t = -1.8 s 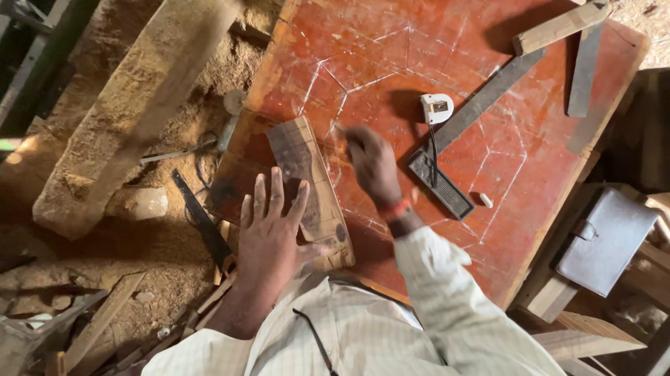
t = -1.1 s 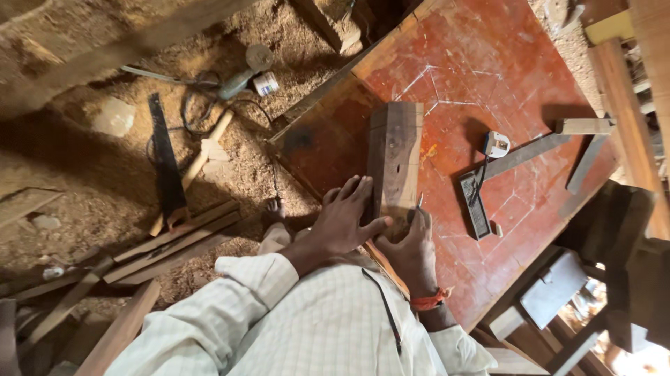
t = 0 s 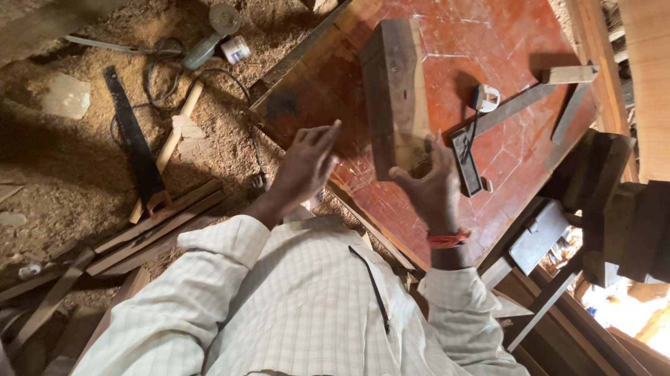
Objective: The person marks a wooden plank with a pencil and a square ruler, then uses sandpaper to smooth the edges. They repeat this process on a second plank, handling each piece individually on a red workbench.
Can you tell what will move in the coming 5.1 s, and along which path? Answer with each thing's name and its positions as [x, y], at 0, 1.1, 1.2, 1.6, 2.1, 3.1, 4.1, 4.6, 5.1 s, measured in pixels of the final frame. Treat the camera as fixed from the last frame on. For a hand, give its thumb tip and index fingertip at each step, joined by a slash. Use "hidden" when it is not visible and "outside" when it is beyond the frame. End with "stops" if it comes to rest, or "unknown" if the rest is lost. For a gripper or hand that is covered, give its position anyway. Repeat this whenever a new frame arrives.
short two-tone wooden plank: [396, 99] [390, 97] [390, 96] [393, 93] [376, 103] [374, 135] [378, 123] [375, 116] [405, 118]
pencil: [437, 139] [422, 145] [422, 144] [423, 142] [441, 151] [403, 175] [403, 164] [403, 162] [418, 168]
left hand: [337, 162]/[341, 121] [329, 156]/[358, 132] [330, 154]/[360, 132] [336, 152]/[362, 133] [344, 147]/[338, 111] [378, 92]/[342, 54] [368, 91]/[339, 52] [358, 86]/[337, 55] [408, 64]/[397, 37]
right hand: [392, 172]/[426, 143] [373, 172]/[410, 146] [373, 172]/[410, 145] [374, 168]/[411, 142] [420, 167]/[425, 155] [366, 214]/[394, 174] [367, 202]/[396, 161] [364, 198]/[398, 158] [378, 193]/[400, 175]

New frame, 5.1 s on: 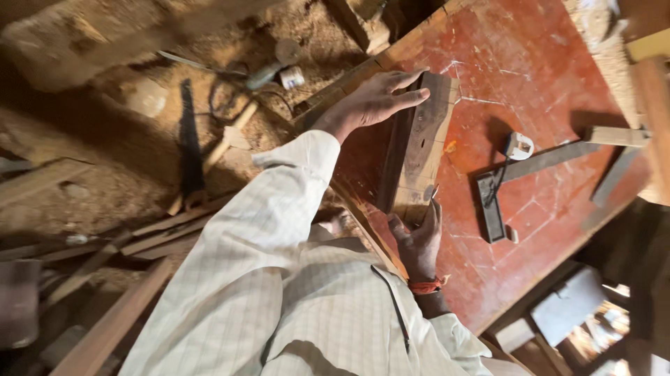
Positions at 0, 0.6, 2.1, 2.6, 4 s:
short two-tone wooden plank: [420, 144] [421, 135] [428, 152] [428, 152] [430, 221]
pointed wooden plank: [507, 368] [507, 368] [507, 368] [507, 368] outside
pencil: [433, 194] [443, 184] [396, 217] [326, 193] [404, 196]
left hand: [427, 92]/[420, 65] [421, 92]/[419, 54] [384, 212]/[402, 212] [345, 203]/[340, 204] [434, 227]/[396, 197]
right hand: [390, 215]/[414, 200] [403, 207]/[424, 188] [391, 222]/[399, 216] [427, 251]/[432, 245] outside

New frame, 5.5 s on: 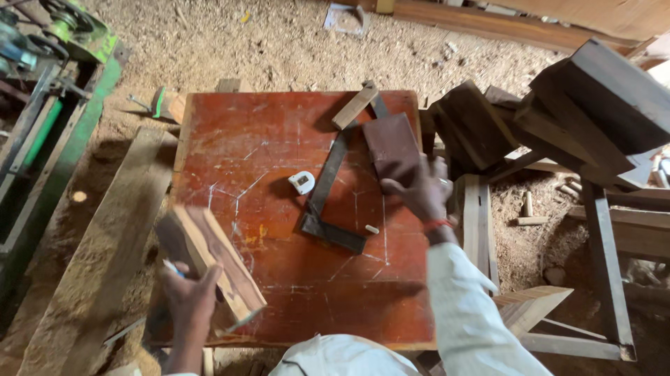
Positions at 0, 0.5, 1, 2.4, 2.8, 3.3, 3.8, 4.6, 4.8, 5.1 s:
short two-tone wooden plank: [213, 266] [204, 181] [197, 108] [144, 68] stops
pointed wooden plank: [527, 310] [527, 310] [477, 284] [30, 214] [53, 189] [62, 186] [76, 182] [93, 179] [105, 193] [105, 193]
pencil: [173, 268] hidden hidden [122, 272] [133, 280] [137, 280] [143, 278] [150, 274] [148, 281] [143, 297]
brown leather diary: [393, 149] [320, 93] stops
right hand: [389, 186]/[428, 155] [457, 320]/[505, 326] [419, 292]/[457, 289] [172, 229]/[192, 182] [172, 204]/[187, 158] [168, 204]/[182, 160] [163, 204]/[182, 157] [166, 183]/[181, 155] [178, 208]/[184, 200] [140, 315]/[141, 299]

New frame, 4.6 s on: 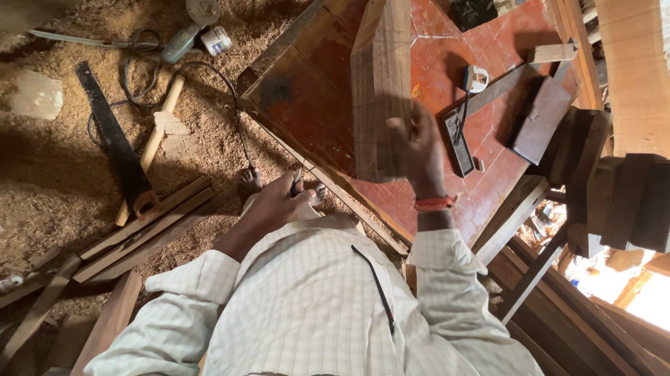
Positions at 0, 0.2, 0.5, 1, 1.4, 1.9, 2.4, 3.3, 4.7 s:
pointed wooden plank: [381, 89] [372, 107] [372, 107] [372, 107] [362, 96] [363, 93] [388, 93] stops
pencil: [296, 181] [315, 197] [354, 229] [393, 225] [440, 162] [368, 163] [436, 169] [322, 155] [347, 169]
left hand: [312, 193]/[294, 198] [319, 198]/[319, 199] [340, 225]/[358, 217] [372, 222]/[368, 192] [348, 172]/[309, 145] [346, 175]/[306, 149] [367, 180]/[341, 154] [322, 162]/[328, 164] [341, 174]/[343, 173]
right hand: [396, 122]/[416, 101] [418, 164]/[421, 158] [339, 242]/[346, 227] [399, 233]/[400, 217] [441, 172]/[434, 163] [378, 175]/[369, 166] [439, 175]/[430, 169] [380, 172]/[384, 158] [384, 177]/[382, 172]

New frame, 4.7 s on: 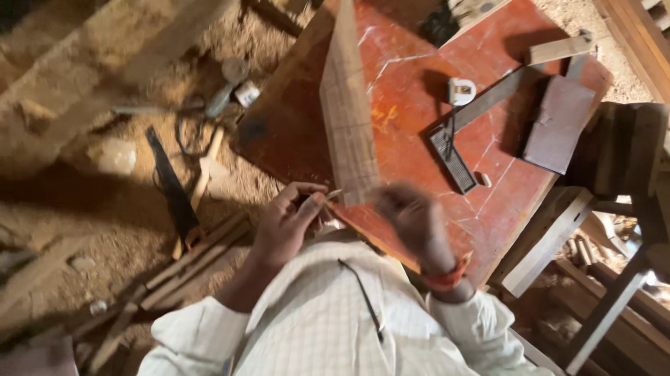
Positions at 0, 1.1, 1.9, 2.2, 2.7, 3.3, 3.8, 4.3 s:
pointed wooden plank: [348, 110] [338, 125] [350, 141] [345, 160] [268, 207] [377, 275] [395, 275] [395, 205]
pencil: [330, 195] hidden [427, 215] [394, 250] [437, 269] [448, 299] [459, 296] [472, 224]
left hand: [322, 201]/[327, 199] [335, 165]/[329, 135] [315, 155]/[337, 127] [309, 153]/[344, 151] [247, 228]/[273, 188] [361, 287]/[382, 257] [321, 276]/[344, 241] [323, 175]/[348, 156]
right hand: [368, 202]/[367, 196] [335, 122]/[336, 122] [424, 235]/[417, 222] [393, 276]/[392, 261] [420, 289]/[429, 272] [411, 329]/[441, 295] [433, 341]/[453, 301] [441, 267]/[464, 237]

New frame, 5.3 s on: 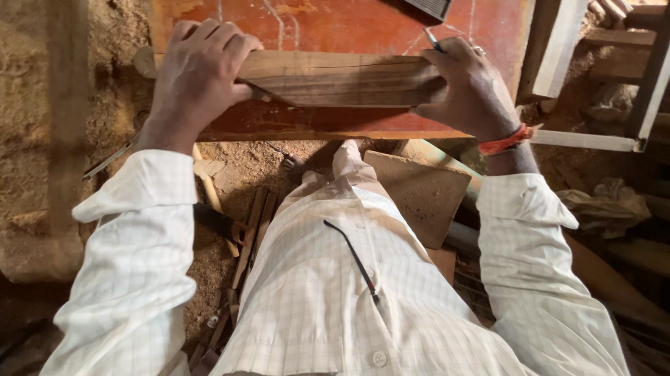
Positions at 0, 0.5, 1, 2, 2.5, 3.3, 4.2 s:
pointed wooden plank: [309, 78] [295, 78] [328, 94] [328, 94] [329, 87] [302, 88] [310, 100]
pencil: [432, 41] [420, 35] [451, 29] [553, 81] [423, 41] [368, 68] [406, 79]
left hand: [255, 89]/[251, 46] [245, 91]/[239, 45] [272, 118]/[247, 34] [357, 164]/[364, 142] [342, 165]/[349, 131] [332, 158]/[335, 127] [332, 160]/[335, 133]
right hand: [419, 107]/[425, 54] [408, 105]/[411, 51] [418, 105]/[441, 38] [550, 94]/[559, 85] [433, 46]/[417, 41] [383, 81]/[366, 78] [421, 89]/[417, 88]

